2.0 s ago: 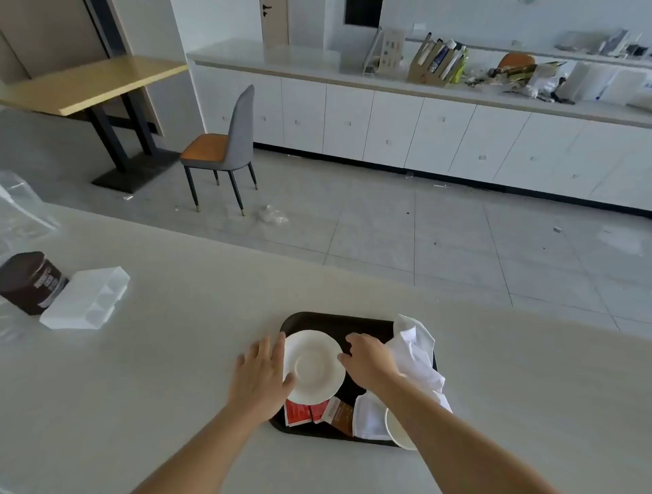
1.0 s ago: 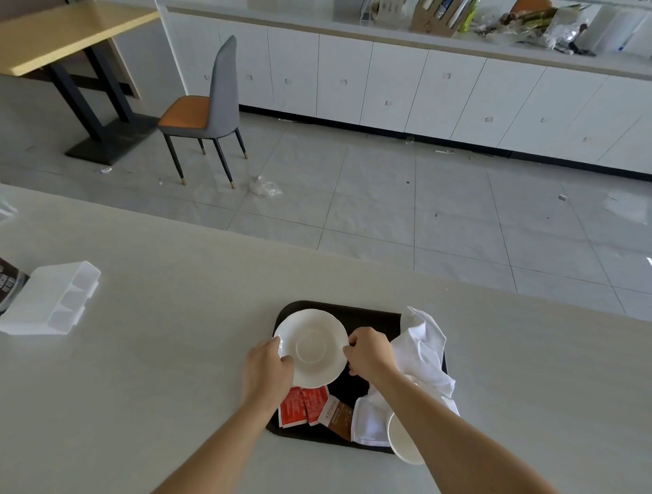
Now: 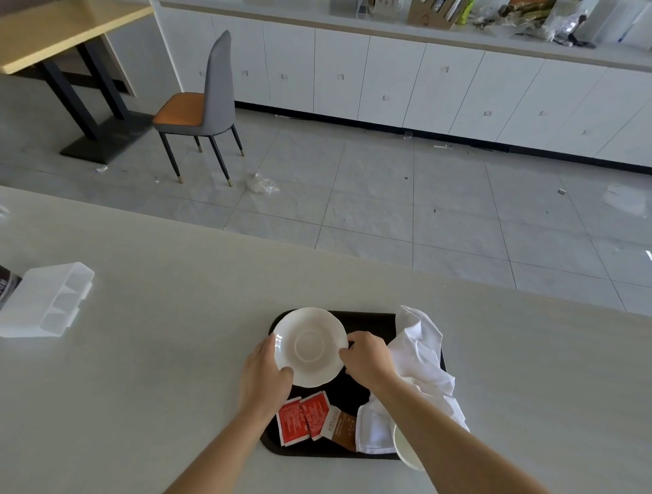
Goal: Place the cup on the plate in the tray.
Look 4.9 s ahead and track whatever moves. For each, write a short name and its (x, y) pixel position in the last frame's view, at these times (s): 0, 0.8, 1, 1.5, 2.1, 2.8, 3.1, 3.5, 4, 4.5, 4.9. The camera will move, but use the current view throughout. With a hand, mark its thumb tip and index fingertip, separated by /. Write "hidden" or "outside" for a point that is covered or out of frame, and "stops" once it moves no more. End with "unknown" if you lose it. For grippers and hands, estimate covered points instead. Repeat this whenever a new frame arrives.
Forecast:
white cup with handle: (406, 451) (406, 451) (406, 451) (406, 451) (419, 437) (406, 403) (364, 368) (325, 341) (316, 339) (309, 335) (310, 335)
left hand: (281, 371)/(286, 342) (292, 382)/(275, 337) (286, 382)/(279, 342) (270, 407)/(252, 373) stops
right hand: (348, 353)/(346, 356) (347, 358)/(340, 356) (349, 356)/(348, 357) (442, 432)/(434, 412) (430, 459)/(448, 480) (419, 433)/(425, 457) (377, 392)/(382, 411) (335, 360)/(340, 375) (323, 358)/(326, 376) (299, 356)/(310, 365) (297, 356)/(310, 363)

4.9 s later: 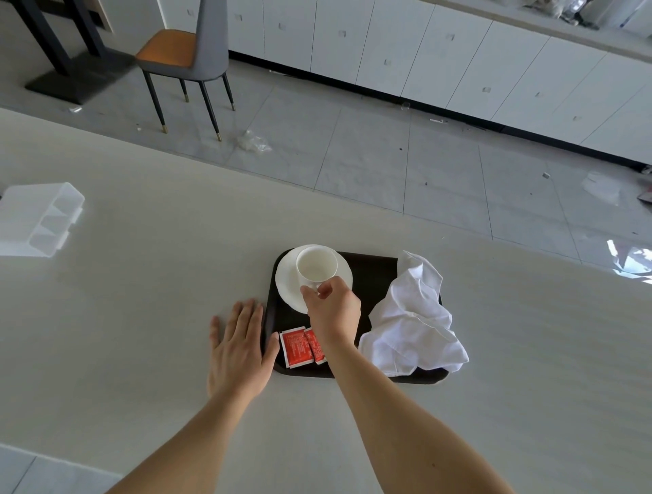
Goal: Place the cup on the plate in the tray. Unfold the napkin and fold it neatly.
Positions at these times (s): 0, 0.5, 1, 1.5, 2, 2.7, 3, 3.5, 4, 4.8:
white cloth napkin: (414, 321) (414, 321) (414, 324) (450, 320) (624, 411) outside (607, 439) (573, 424) (592, 420) (617, 425)
left hand: (271, 332)/(255, 308) (269, 337)/(254, 308) (383, 339)/(373, 315) (398, 331)/(406, 324) (514, 398)/(524, 407) (533, 352)/(557, 348) (489, 397)/(496, 376) (565, 462)/(515, 419) (556, 421)/(553, 415) (532, 332)/(529, 332)
right hand: (304, 285)/(317, 293) (348, 292)/(355, 302) (425, 315)/(435, 303) (477, 313)/(481, 317) outside outside outside (627, 398)/(625, 377) (616, 362)/(606, 345) outside

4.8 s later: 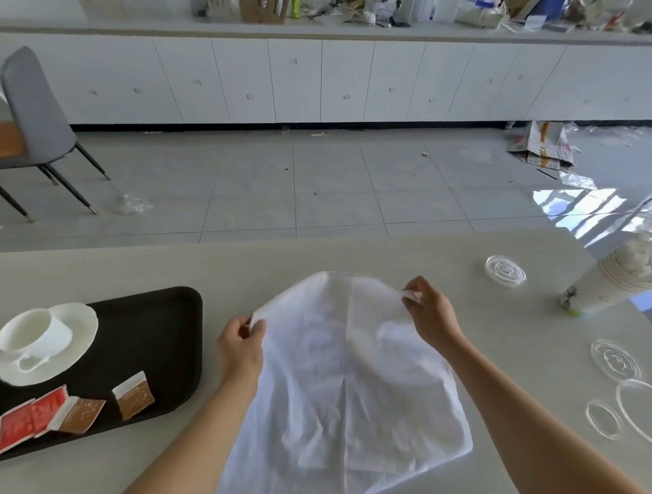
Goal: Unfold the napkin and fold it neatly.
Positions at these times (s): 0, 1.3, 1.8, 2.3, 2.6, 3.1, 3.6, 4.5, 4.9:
white cloth napkin: (346, 387) (343, 398) (351, 411) (355, 410) (356, 412) (357, 411) (362, 409) (355, 375) (348, 351)
left hand: (262, 322)/(259, 324) (247, 318)/(243, 299) (274, 403)/(271, 381) (282, 464)/(277, 428) outside outside outside/(237, 487) (240, 358)/(237, 355) (247, 309)/(244, 307)
right hand: (405, 302)/(406, 296) (464, 393)/(461, 394) (463, 437)/(474, 406) (474, 475)/(474, 437) outside outside (494, 463)/(497, 474) (458, 353)/(460, 360) (435, 306)/(438, 313)

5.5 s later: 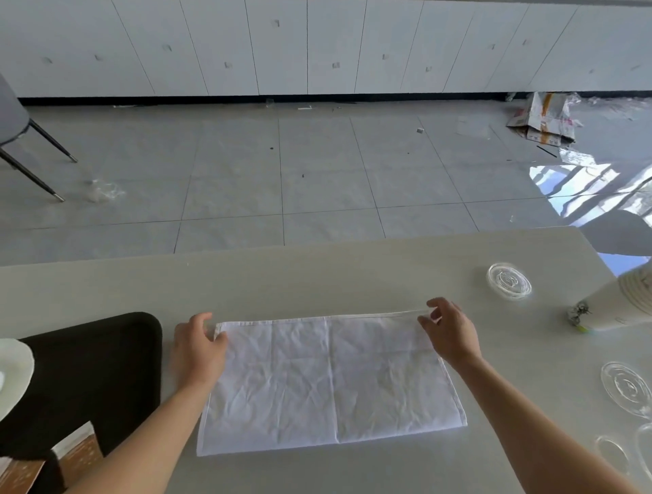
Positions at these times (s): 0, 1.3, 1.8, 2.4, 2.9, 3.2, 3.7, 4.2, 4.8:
white cloth napkin: (331, 381) (331, 385) (337, 389) (384, 383) (398, 380) (394, 378) (397, 381) (390, 381) (395, 384)
left hand: (220, 334)/(209, 318) (231, 452)/(204, 456) (224, 425)/(223, 436) (388, 413)/(397, 405) (446, 429)/(457, 423) (444, 438)/(448, 434) (382, 377)/(367, 344) (376, 378)/(350, 337) (344, 463)/(349, 455)
right hand: (423, 319)/(428, 310) (401, 408)/(426, 362) (398, 392)/(417, 354) (369, 308)/(370, 312) (427, 323)/(427, 327) (428, 331)/(430, 332) (415, 358)/(425, 321) (406, 377)/(424, 340) (434, 453)/(436, 416)

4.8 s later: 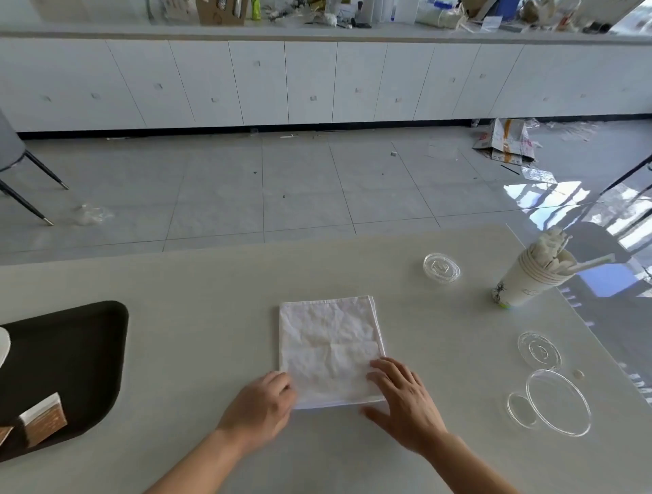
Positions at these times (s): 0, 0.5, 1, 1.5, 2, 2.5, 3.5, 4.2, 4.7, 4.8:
white cloth napkin: (331, 351) (318, 381) (321, 406) (324, 393) (323, 387) (314, 385) (318, 386) (320, 389) (330, 386) (332, 384)
left hand: (283, 420)/(286, 411) (265, 455)/(267, 452) (258, 461)/(266, 462) (264, 376)/(267, 366) (265, 369)/(267, 362) (303, 400)/(291, 365) (282, 393)/(261, 392) (274, 399)/(274, 405) (289, 395)/(288, 382) (298, 397)/(299, 373)
right hand: (363, 408)/(368, 379) (377, 433)/(367, 404) (375, 425)/(374, 424) (372, 363)/(372, 365) (364, 351)/(369, 348) (326, 383)/(334, 347) (348, 391)/(360, 352) (314, 366)/(314, 348) (321, 407)/(317, 390) (331, 394)/(329, 381)

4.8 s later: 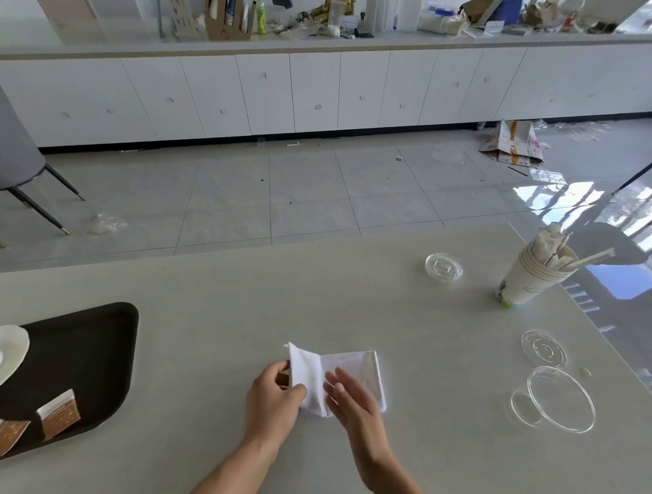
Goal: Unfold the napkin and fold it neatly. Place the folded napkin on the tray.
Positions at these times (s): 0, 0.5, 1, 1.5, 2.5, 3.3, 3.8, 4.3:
white cloth napkin: (332, 380) (353, 370) (355, 381) (355, 379) (275, 394) (63, 409) (58, 360) (85, 341)
left hand: (299, 393)/(301, 370) (381, 405)/(382, 392) (378, 476)/(373, 425) (377, 475)/(372, 414) (260, 423)/(260, 428) (34, 438)/(29, 456) (40, 378)/(28, 393) (69, 354)/(66, 357)
right hand: (332, 390)/(330, 378) (367, 355)/(369, 361) (376, 370)/(367, 341) (380, 367)/(369, 359) (300, 410)/(310, 410) (85, 424)/(112, 418) (76, 370)/(93, 370) (107, 345)/(115, 343)

